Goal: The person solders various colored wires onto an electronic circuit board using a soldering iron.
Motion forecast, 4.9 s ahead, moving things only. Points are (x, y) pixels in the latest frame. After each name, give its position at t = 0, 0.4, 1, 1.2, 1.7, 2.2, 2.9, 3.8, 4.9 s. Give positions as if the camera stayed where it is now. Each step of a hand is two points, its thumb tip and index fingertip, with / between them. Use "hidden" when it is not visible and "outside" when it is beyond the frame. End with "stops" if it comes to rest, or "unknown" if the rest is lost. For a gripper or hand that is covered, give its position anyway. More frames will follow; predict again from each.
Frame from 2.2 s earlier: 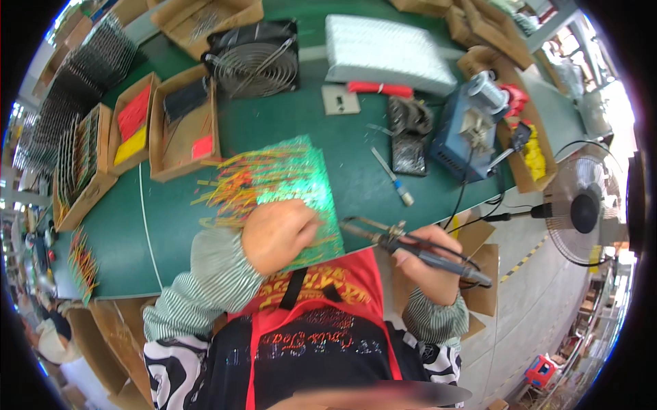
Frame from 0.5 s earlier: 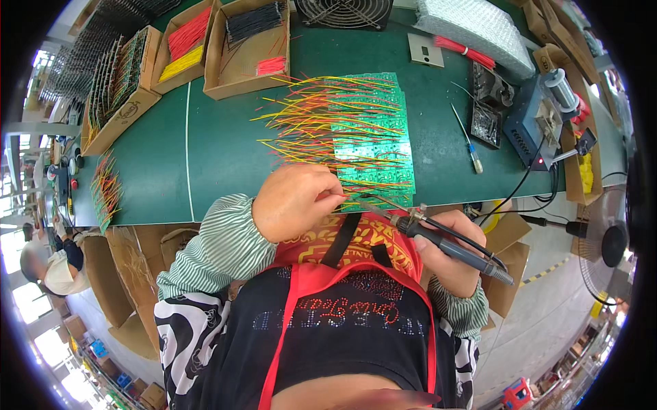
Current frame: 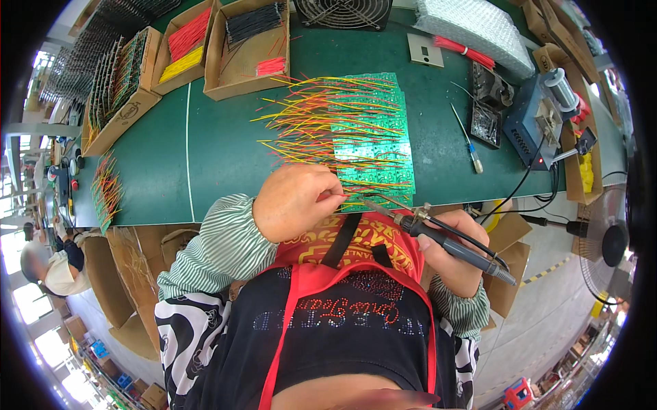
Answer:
grey soldering iron with solder feed tube: (441, 241) (453, 245) (456, 241) (460, 243) (469, 245) (469, 243) (479, 248) (494, 238) (488, 177)
bunch of short red wires: (331, 195) (336, 186) (362, 195) (361, 195) (380, 193) (382, 192) (401, 193) hidden hidden
left hand: (340, 200)/(332, 196) (340, 192)/(331, 187) (357, 200)/(352, 194) (355, 199)/(351, 195) (376, 197)/(371, 193) (377, 196)/(371, 192) (394, 197)/(388, 193) (395, 194)/(387, 190) (292, 48)/(288, 49)
right hand: (420, 239)/(430, 227) (434, 243)/(444, 231) (434, 238)/(444, 228) (438, 240)/(448, 229) (451, 243)/(459, 231) (450, 239)/(457, 228) (462, 244)/(471, 233) (477, 234)/(484, 224) (475, 170)/(480, 164)

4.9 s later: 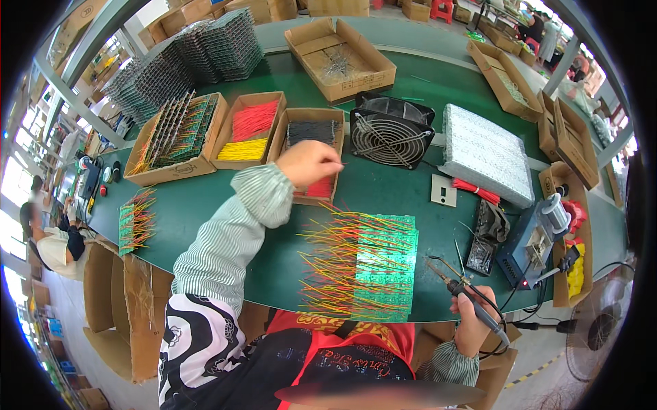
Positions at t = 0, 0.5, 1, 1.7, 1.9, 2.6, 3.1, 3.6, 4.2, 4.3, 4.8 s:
grey soldering iron with solder feed tube: (472, 301) (476, 300) (481, 300) (476, 296) (468, 297) (474, 289) (472, 286) (472, 288) (472, 294) stops
green circuit board panel with red and yellow wires: (385, 263) (381, 265) (216, 222) (123, 227) stops
left hand: (338, 174)/(334, 171) (370, 222)/(365, 219) (169, 223)/(174, 220) (142, 231)/(144, 237) (202, 192)/(201, 190) (310, 140)/(309, 134) (310, 135)/(310, 130) (307, 133)/(304, 133) (308, 137)/(307, 133) (306, 137)/(305, 132) (304, 142)/(303, 140)
right hand: (462, 296)/(467, 291) (469, 295)/(473, 290) (476, 292)/(478, 285) (468, 289)/(473, 282) (459, 288)/(465, 282) (463, 282)/(468, 275) (461, 278)/(466, 272) (461, 282)/(467, 274) (461, 287)/(466, 281) stops

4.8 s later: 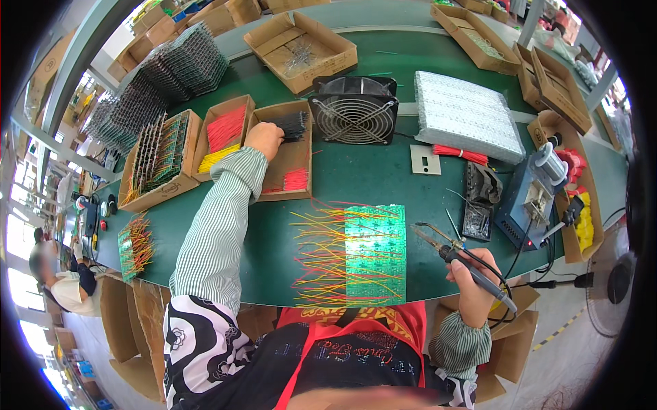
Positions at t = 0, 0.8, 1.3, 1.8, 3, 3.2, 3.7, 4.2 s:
grey soldering iron with solder feed tube: (470, 270) (466, 266) (456, 263) hidden (425, 254) (423, 252) (419, 251) (435, 253)
bunch of short black wires: (287, 134) (305, 163) (321, 191) (370, 222) (337, 216) stops
left hand: (281, 138)/(280, 137) (267, 163)/(265, 164) (319, 197)/(318, 190) (361, 230)/(361, 223) (344, 224)/(339, 218) stops
right hand: (456, 264)/(462, 256) (453, 261)/(458, 252) (440, 260)/(446, 251) unknown

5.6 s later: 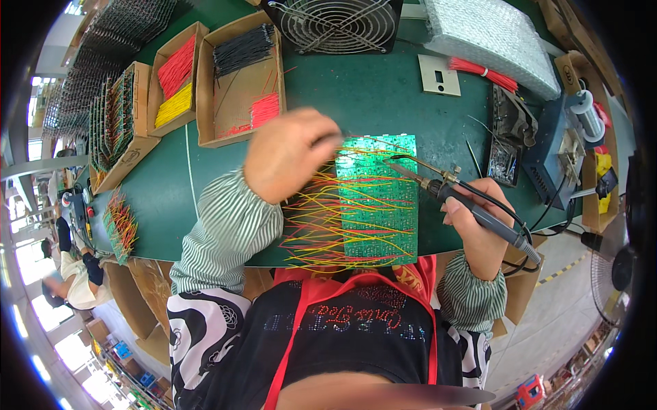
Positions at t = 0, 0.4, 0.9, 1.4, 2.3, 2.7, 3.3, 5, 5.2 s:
grey soldering iron with solder feed tube: (471, 208) (476, 209) (474, 208) (484, 212) (487, 209) (494, 220) (464, 238) (444, 232) (441, 230)
bunch of short black wires: (326, 139) (370, 153) (370, 152) (328, 107) (390, 148) (389, 150) (360, 186) (330, 180) (331, 181)
left hand: (332, 137)/(328, 131) (373, 160)/(367, 150) (375, 161)/(368, 149) (338, 119)/(335, 111) (394, 158)/(386, 148) (391, 159)/(383, 148) (351, 192)/(344, 187) (337, 189)/(330, 180) (339, 189)/(331, 182)
right hand: (448, 202)/(455, 193) (453, 201)/(460, 192) (451, 201)/(458, 192) (464, 204)/(471, 196) (466, 201)/(472, 192) (474, 212)/(481, 203) (443, 234)/(453, 222) (419, 228)/(427, 217) (414, 226)/(422, 216)

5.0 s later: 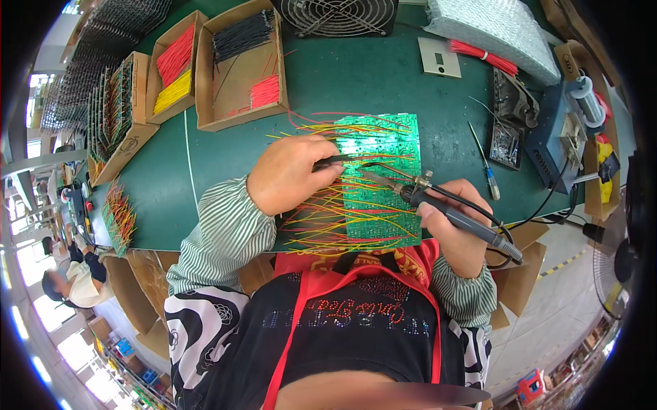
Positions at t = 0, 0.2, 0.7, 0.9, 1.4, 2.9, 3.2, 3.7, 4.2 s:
grey soldering iron with solder feed tube: (449, 212) (445, 209) (457, 213) (462, 217) (466, 217) (476, 215) (478, 216) (491, 222) (488, 218)
bunch of short black wires: (331, 161) (331, 161) (332, 162) (315, 153) (351, 159) (373, 158) (372, 158) (364, 130) (396, 158)
left hand: (337, 169)/(330, 161) (339, 169)/(331, 163) (338, 170)/(328, 165) (321, 154)/(316, 148) (357, 167)/(348, 159) (377, 167)/(369, 158) (376, 168)/(368, 159) (365, 140)/(358, 132) (395, 165)/(389, 157)
right hand: (423, 208)/(430, 197) (418, 206)/(425, 195) (428, 208)/(438, 197) (434, 213)/(443, 201) (439, 208)/(447, 200) (454, 208)/(461, 200) (455, 210)/(463, 201) (470, 215)/(477, 205) (469, 209)/(476, 201)

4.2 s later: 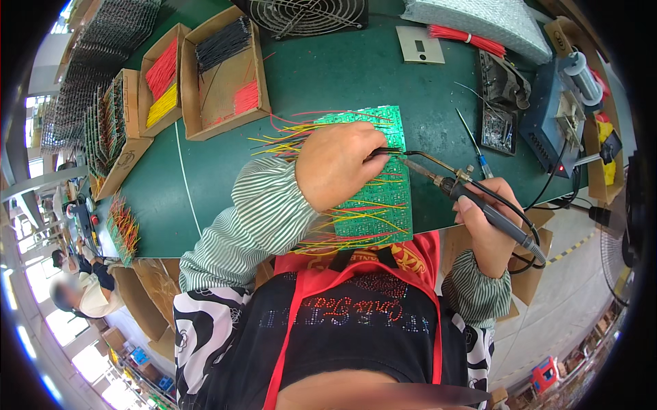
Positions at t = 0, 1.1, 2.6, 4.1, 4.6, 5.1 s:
grey soldering iron with solder feed tube: (483, 208) (445, 240) (456, 235) (470, 236) (470, 235) (480, 240)
bunch of short black wires: (382, 152) (316, 191) (315, 181) (362, 183) (364, 181) (320, 134)
left hand: (381, 160)/(375, 151) (324, 197)/(317, 185) (319, 184)/(312, 178) (366, 189)/(359, 181) (366, 190)/(360, 181) (326, 149)/(322, 140)
right hand: (461, 200)/(468, 191) (418, 238)/(428, 225) (428, 232)/(437, 220) (446, 231)/(456, 222) (446, 232)/(456, 220) (458, 235)/(468, 223)

